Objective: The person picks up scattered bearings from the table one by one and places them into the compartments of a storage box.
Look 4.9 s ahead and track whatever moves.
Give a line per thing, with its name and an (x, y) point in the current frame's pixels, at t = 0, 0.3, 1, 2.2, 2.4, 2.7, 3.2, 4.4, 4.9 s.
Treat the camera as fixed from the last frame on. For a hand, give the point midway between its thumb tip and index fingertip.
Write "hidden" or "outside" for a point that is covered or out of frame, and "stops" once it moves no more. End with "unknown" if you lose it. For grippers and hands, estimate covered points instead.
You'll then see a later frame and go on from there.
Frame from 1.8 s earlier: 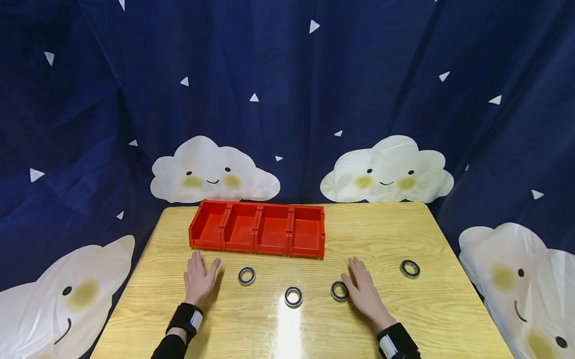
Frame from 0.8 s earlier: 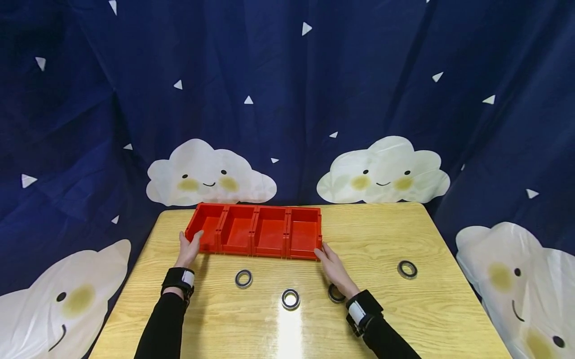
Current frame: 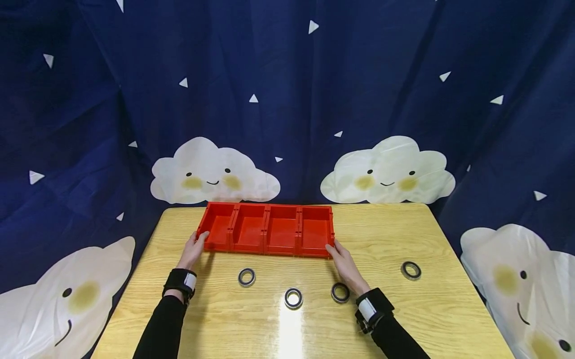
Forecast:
red four-compartment storage box: (266, 229) (277, 230) (300, 234) (307, 238) stops
left hand: (206, 230) (213, 234) (234, 243) (235, 253) (233, 258) (239, 265) (247, 275) stops
right hand: (332, 239) (345, 240) (374, 242) (383, 247) (381, 250) (372, 254) (364, 261) (358, 269) (357, 269)

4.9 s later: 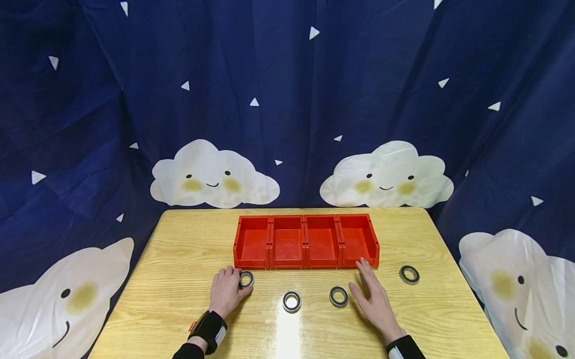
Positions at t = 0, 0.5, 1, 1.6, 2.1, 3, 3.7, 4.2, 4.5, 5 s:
black and silver ring bearing: (245, 279) (243, 275) (242, 266) (246, 254) (253, 241) (255, 245) (256, 247) (254, 239) stops
left hand: (248, 280) (247, 277) (248, 269) (250, 255) (256, 242) (256, 250) (254, 250) (256, 241) (258, 242) (249, 238)

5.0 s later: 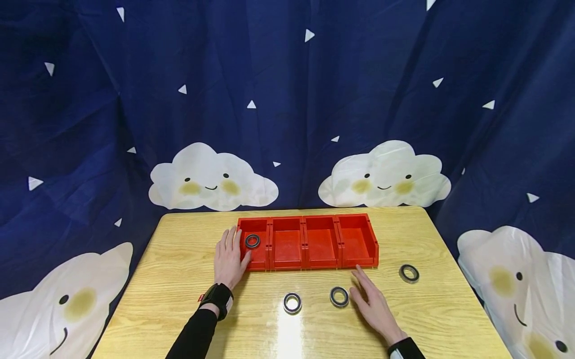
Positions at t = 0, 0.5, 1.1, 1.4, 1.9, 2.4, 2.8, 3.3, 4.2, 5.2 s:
black and silver ring bearing: (292, 302) (292, 302) (292, 302) (292, 302) (292, 302) (292, 302) (292, 302) (292, 302) (290, 300) (283, 284)
left hand: (248, 241) (252, 248) (267, 265) (278, 279) (294, 296) (297, 302) (297, 302) (297, 304) (295, 301) (288, 284)

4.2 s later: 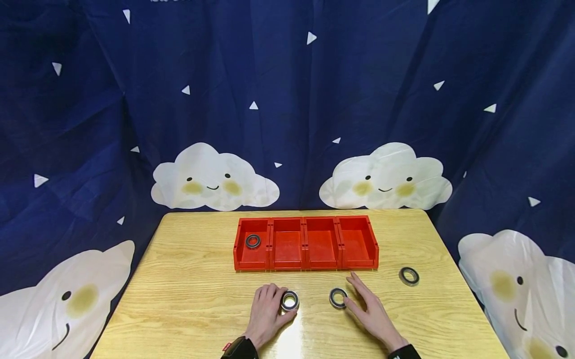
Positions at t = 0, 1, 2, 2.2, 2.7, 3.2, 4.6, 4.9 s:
black and silver ring bearing: (289, 300) (283, 284) (273, 266) (271, 265) (269, 264) (267, 264) stops
left hand: (294, 301) (288, 285) (278, 269) (276, 268) (275, 265) (272, 265) stops

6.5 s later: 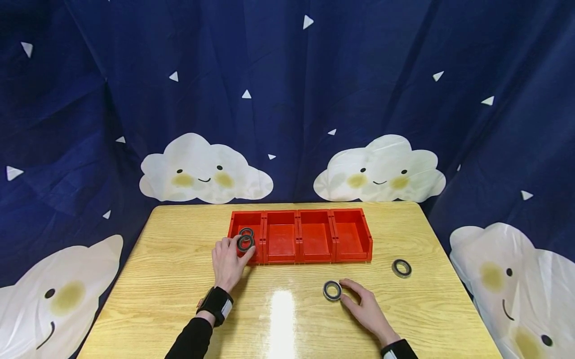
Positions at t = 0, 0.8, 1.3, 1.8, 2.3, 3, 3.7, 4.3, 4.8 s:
black and silver ring bearing: (245, 242) (280, 235) (288, 241) stops
left hand: (250, 243) (282, 236) (287, 240) (291, 235) (236, 250) (221, 259) (224, 261) stops
right hand: (342, 288) (342, 288) (342, 289) (342, 289) (340, 287) (334, 289) (330, 290) (332, 295) (335, 296)

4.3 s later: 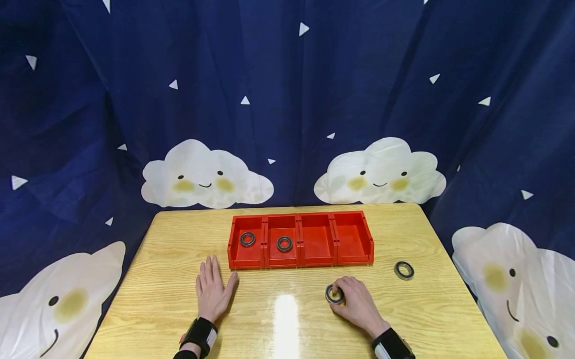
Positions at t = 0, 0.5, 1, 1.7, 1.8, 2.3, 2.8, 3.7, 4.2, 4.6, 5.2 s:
black and silver ring bearing: (335, 293) (336, 294) (341, 288) (346, 281) (346, 280) (343, 276) (337, 273) (337, 274) (336, 273) (339, 268) (340, 267)
right hand: (334, 299) (337, 299) (341, 293) (346, 286) (346, 285) (344, 281) (338, 278) (337, 278) (337, 278) (339, 274) (340, 273)

